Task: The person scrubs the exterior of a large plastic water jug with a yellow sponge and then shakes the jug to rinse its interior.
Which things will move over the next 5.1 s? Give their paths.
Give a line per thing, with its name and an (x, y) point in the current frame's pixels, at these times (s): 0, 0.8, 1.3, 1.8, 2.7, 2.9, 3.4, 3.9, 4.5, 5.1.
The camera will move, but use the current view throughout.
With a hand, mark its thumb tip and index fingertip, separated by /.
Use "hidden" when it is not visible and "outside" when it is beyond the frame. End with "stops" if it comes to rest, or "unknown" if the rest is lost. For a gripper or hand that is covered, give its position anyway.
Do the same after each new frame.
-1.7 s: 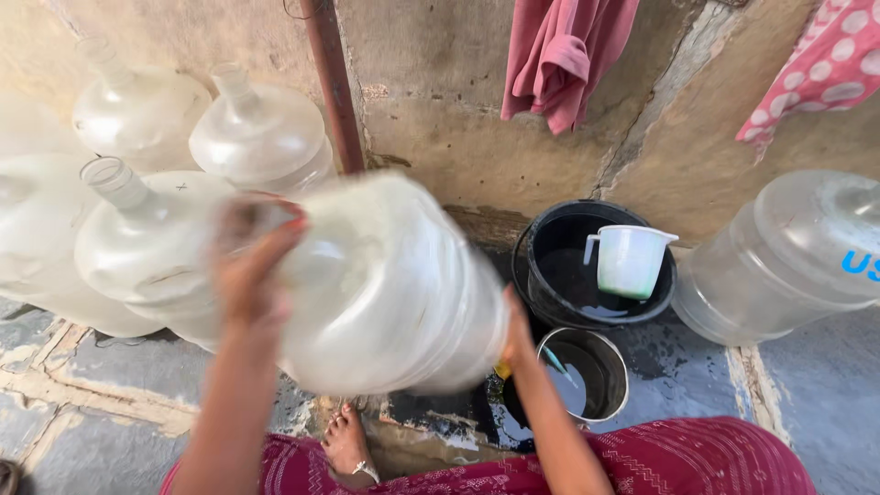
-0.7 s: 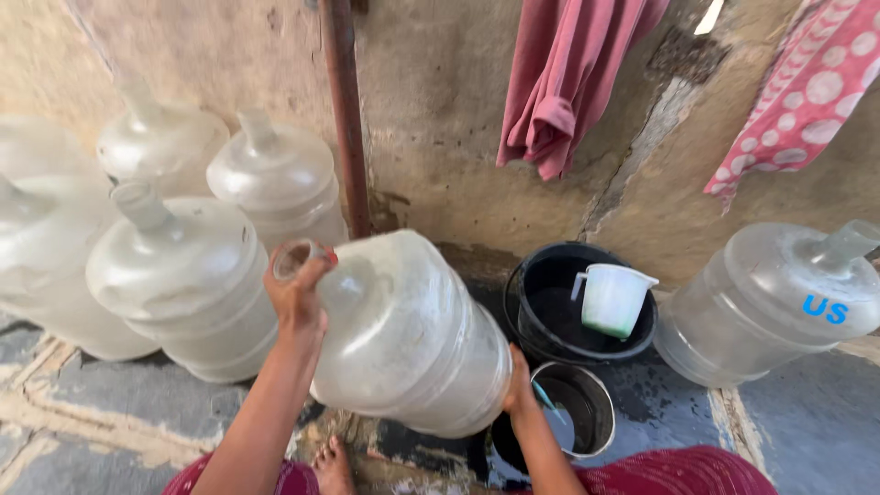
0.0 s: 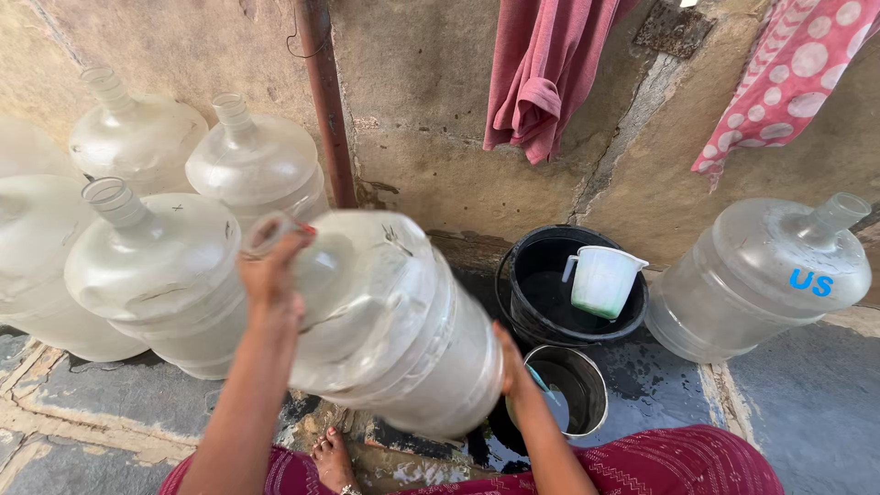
large clear plastic water jug: (388, 322) (374, 275) (363, 281) (387, 303) (354, 273) (398, 310) (393, 259) (366, 272) (378, 264) (362, 257)
left hand: (305, 232)/(287, 210) (212, 263)/(192, 232) (181, 298)/(202, 211) (288, 226)/(269, 204) (255, 266)/(239, 238) (320, 243)/(304, 223) (259, 244)/(238, 210) (247, 260)/(216, 228) (245, 263)/(219, 232) (215, 262)/(190, 224)
right hand: (498, 316)/(478, 318) (591, 293)/(572, 266) (563, 291)/(512, 293) (504, 307)/(479, 307) (567, 302)/(548, 279) (511, 315)/(485, 311) (566, 293)/(537, 277) (596, 300)/(565, 273) (577, 297)/(559, 277) (593, 285)/(541, 268)

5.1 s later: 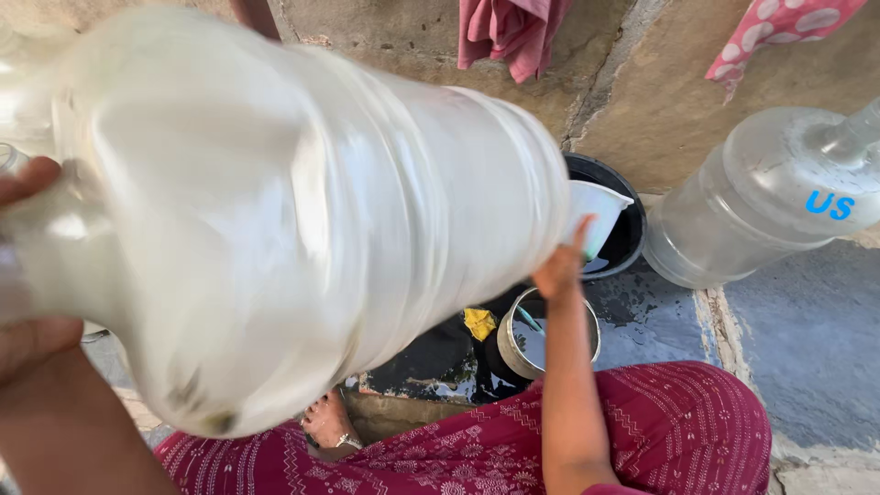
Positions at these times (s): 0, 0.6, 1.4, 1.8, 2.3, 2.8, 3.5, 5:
large clear plastic water jug: (316, 213) (336, 243) (352, 220) (324, 248) (335, 249) (368, 264) (341, 256) (298, 197)
left hand: (112, 238)/(72, 192) (180, 220)/(156, 188) (188, 227)/(167, 201) (133, 249)/(112, 220) (169, 226)/(147, 189) (248, 196)/(223, 169) (202, 230)/(175, 199) outside
right hand: (589, 225)/(531, 208) (540, 249)/(531, 237) (550, 241)/(543, 232) (592, 246)/(563, 209) (539, 243)/(497, 240) (495, 255)/(469, 255) (512, 252)/(495, 246) (541, 214)/(496, 202)

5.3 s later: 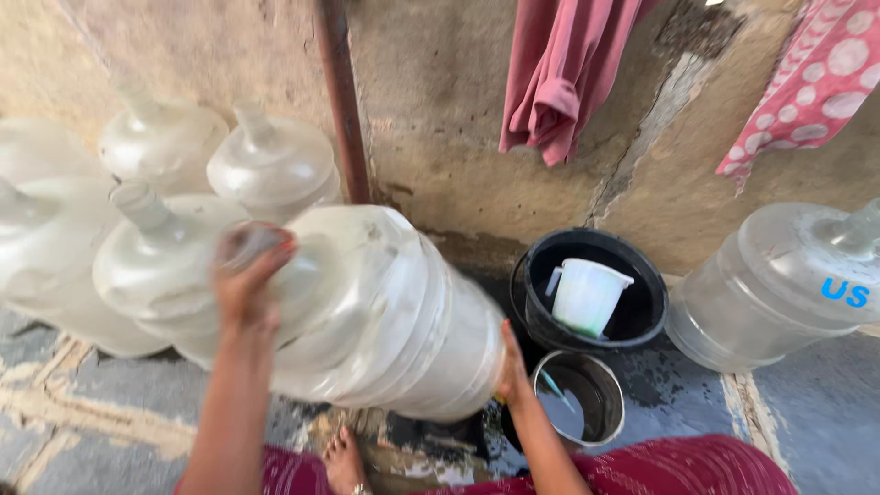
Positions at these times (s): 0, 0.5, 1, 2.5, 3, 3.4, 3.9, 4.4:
large clear plastic water jug: (382, 312) (398, 304) (399, 270) (385, 309) (395, 305) (388, 274) (398, 232) (485, 214)
left hand: (292, 244)/(270, 220) (293, 258)/(267, 228) (277, 248)/(256, 219) (271, 252)/(258, 228) (292, 249)/(281, 226) (195, 268)/(176, 233) (174, 244)/(185, 230) (285, 248)/(301, 258)
right hand: (509, 314)/(486, 315) (519, 311)/(501, 298) (559, 299)/(550, 290) (518, 317)/(500, 315) (521, 307)/(502, 304) (597, 296)/(582, 273) (573, 201)/(584, 193) (662, 271)/(682, 218)

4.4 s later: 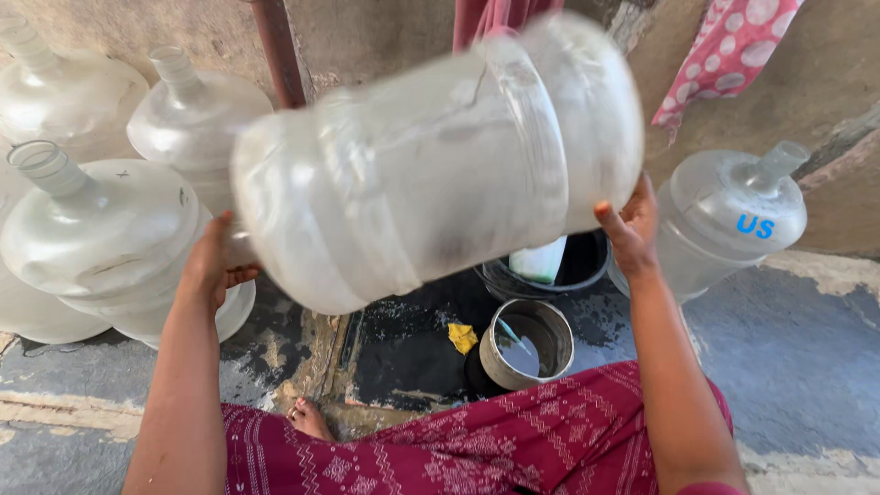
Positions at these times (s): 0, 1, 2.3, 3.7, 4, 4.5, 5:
large clear plastic water jug: (433, 168) (416, 188) (420, 292) (438, 150) (418, 226) (416, 131) (399, 216)
left hand: (225, 218)/(244, 229) (182, 199)/(191, 210) (255, 253)/(253, 287) (168, 179)/(188, 186) (212, 221)/(242, 250) (140, 202)/(135, 182) (166, 216)/(195, 241)
right hand: (598, 207)/(613, 160) (614, 199)/(587, 181) (532, 236)/(539, 254) (669, 183)/(641, 152) (589, 194)/(567, 197) (668, 188)/(629, 169) (599, 197)/(569, 184)

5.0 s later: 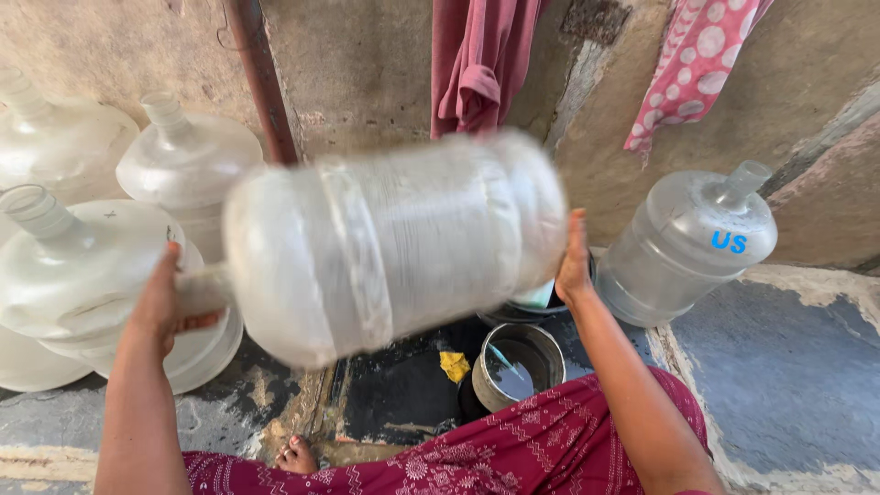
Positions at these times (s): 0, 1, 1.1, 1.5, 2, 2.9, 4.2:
large clear plastic water jug: (393, 245) (404, 259) (411, 310) (424, 176) (417, 284) (409, 221) (414, 298)
left hand: (171, 252)/(198, 275) (198, 249)/(217, 270) (231, 272)/(233, 313) (173, 240)/(159, 213) (211, 250)/(246, 297) (194, 248)/(215, 260) (237, 259)/(239, 288)
right hand: (583, 221)/(555, 210) (573, 223)/(545, 216) (530, 251)/(533, 263) (626, 222)/(606, 199) (553, 237)/(544, 242) (598, 218)/(581, 200) (527, 246)/(541, 268)

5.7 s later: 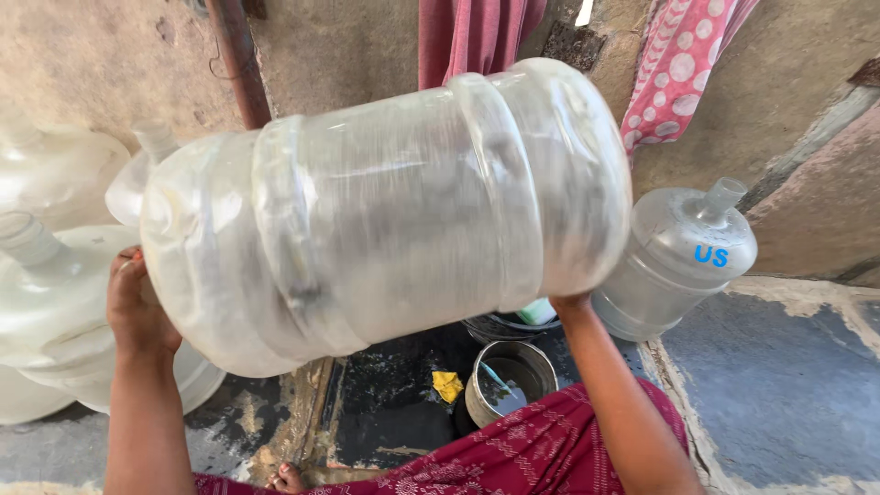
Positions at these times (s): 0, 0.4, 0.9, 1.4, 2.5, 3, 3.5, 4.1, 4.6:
large clear plastic water jug: (385, 220) (390, 309) (376, 188) (386, 318) (391, 342) (403, 210) (390, 327) (390, 228) (397, 340)
left hand: (135, 260)/(146, 253) (221, 302)/(214, 341) (121, 261)/(114, 237) (190, 296)/(204, 341) (208, 309)/(211, 360) (154, 262)/(158, 252) (202, 297)/(208, 336) (146, 258)/(151, 258) (228, 297)/(223, 339)
right hand: (573, 230)/(560, 210) (517, 254)/(520, 265) (600, 226)/(569, 205) (517, 259)/(510, 265) (492, 278)/(505, 299) (594, 234)/(563, 216) (501, 265)/(499, 283) (568, 235)/(544, 214) (500, 271)/(511, 292)

